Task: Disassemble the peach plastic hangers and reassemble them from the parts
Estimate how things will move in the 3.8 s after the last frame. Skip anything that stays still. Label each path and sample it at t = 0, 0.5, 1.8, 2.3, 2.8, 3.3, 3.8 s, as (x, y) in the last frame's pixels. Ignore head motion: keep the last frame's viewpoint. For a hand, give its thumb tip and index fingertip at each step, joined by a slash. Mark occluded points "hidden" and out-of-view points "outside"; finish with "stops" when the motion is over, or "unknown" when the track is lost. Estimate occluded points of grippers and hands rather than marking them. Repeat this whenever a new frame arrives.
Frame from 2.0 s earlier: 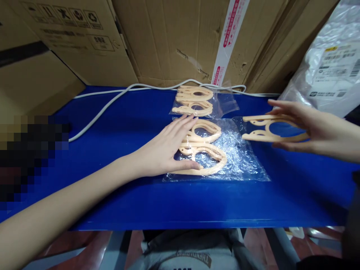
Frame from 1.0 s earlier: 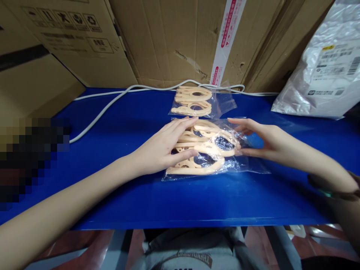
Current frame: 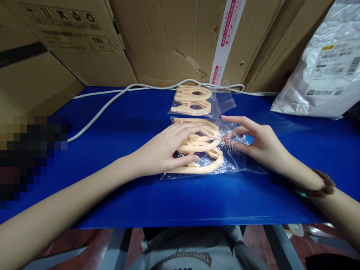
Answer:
clear plastic hanger bag: (213, 148) (223, 152) (216, 152) (214, 151) (213, 149) (212, 148) (171, 62)
bunch of peach folding hangers: (197, 149) (203, 147) (209, 145) (207, 143) (207, 142) (206, 141) (174, 81)
left hand: (202, 161)/(209, 131) (223, 180)/(232, 147) (241, 194)/(243, 174) (233, 177)/(235, 166) (230, 171)/(232, 166) (232, 171)/(233, 171) outside/(159, 26)
right hand: (227, 141)/(220, 118) (238, 131)/(242, 103) (228, 140)/(216, 130) (229, 134)/(215, 129) (231, 128)/(216, 128) (226, 110)/(226, 98) (203, 106)/(197, 95)

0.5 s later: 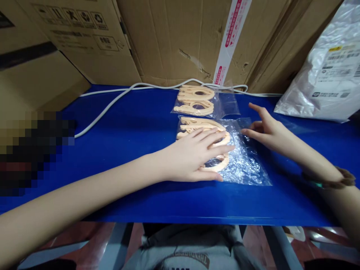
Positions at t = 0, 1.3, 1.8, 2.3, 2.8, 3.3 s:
clear plastic hanger bag: (224, 152) (217, 152) (216, 150) (214, 149) (214, 148) (175, 62)
bunch of peach folding hangers: (205, 146) (210, 145) (209, 143) (209, 141) (208, 141) (178, 80)
left hand: (223, 180)/(233, 148) (241, 194)/(244, 174) (233, 177)/(235, 166) (231, 171)/(233, 166) (232, 171)/(234, 172) outside/(164, 27)
right hand: (240, 131)/(245, 104) (229, 140)/(218, 130) (231, 134)/(216, 129) (233, 129)/(218, 128) (228, 111)/(228, 99) (206, 106)/(200, 95)

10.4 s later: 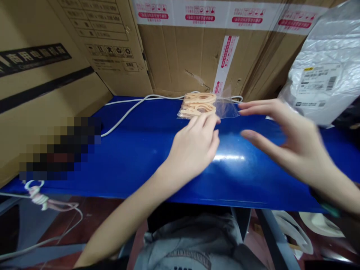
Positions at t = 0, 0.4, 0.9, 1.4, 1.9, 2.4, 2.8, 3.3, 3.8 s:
clear plastic hanger bag: (205, 105) (209, 104) (206, 104) (206, 104) (206, 104) (206, 104) (207, 103) (206, 97) (185, 135)
bunch of peach folding hangers: (199, 103) (202, 103) (199, 103) (199, 103) (199, 103) (199, 103) (200, 103) (202, 97) (210, 140)
left hand: (215, 130)/(219, 125) (203, 117)/(209, 110) (203, 148)/(205, 131) (202, 145)/(205, 131) unknown
right hand: (245, 130)/(238, 115) (215, 134)/(212, 124) (212, 151)/(207, 132) (211, 150)/(207, 131) (211, 151)/(207, 131) (211, 152)/(207, 132) (228, 102)/(229, 93) (206, 92)/(205, 91) (211, 126)/(215, 125)

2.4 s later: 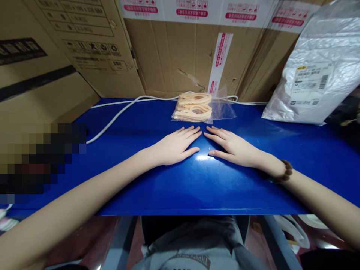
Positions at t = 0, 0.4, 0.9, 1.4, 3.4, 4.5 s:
clear plastic hanger bag: (201, 106) (202, 104) (201, 98) (181, 141) (311, 119) (311, 119)
clear plastic hanger bag: hidden hidden (199, 116) (199, 116) (211, 104) (211, 130)
bunch of peach folding hangers: (193, 105) (194, 105) (197, 98) (208, 143) (211, 165) (211, 165)
bunch of peach folding hangers: hidden hidden (196, 115) (196, 115) (205, 106) (205, 136)
left hand: (199, 150)/(200, 133) (186, 98)/(182, 100) (191, 97)/(194, 97) (165, 120)/(166, 118) (192, 103)/(189, 92) (190, 133)/(188, 120)
right hand: (209, 155)/(204, 134) (224, 103)/(224, 94) (201, 93)/(200, 92) (208, 129)/(212, 127) unknown

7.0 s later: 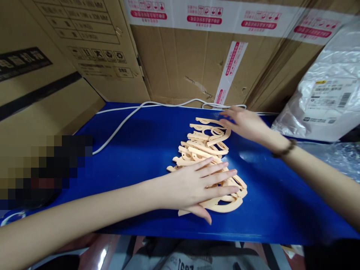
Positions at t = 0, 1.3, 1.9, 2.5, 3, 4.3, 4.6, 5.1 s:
peach hanger arm: (215, 122) (250, 136) (261, 79) (229, 95) (209, 114) (216, 121) (242, 113) (258, 130)
peach hanger arm: hidden (215, 100) (232, 105) (201, 107) (196, 112) (202, 121) (210, 103) (203, 108)
peach hanger hook: hidden (236, 120) (228, 112) (218, 102) (217, 112) hidden (206, 116) (215, 117)
left hand: (212, 223)/(237, 188) (217, 89)/(218, 99) (196, 100)/(194, 106) (209, 108)/(221, 104) (214, 124)/(220, 116) (217, 94)/(209, 111) (217, 95)/(214, 109) (216, 99)/(214, 111)
right hand: (223, 119)/(222, 115) (232, 98)/(228, 99) (265, 75)/(262, 73) (233, 108)/(235, 98) (223, 107)/(217, 108) unknown

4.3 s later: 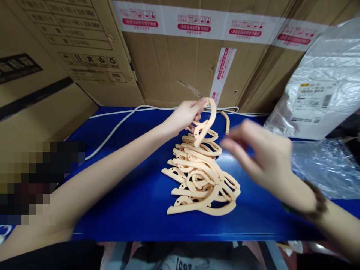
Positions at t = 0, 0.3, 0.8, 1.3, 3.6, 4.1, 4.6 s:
peach hanger arm: (207, 124) (231, 116) (248, 132) (243, 100) (225, 124) (225, 118) (225, 118)
peach hanger arm: (194, 124) (201, 107) (195, 111) (181, 116) (178, 120) stops
peach hanger hook: hidden (197, 119) (206, 120) (205, 123) (205, 115) stops
peach folding hanger: (204, 136) (204, 136) (204, 136) (204, 136) (204, 136) (201, 133) (198, 130)

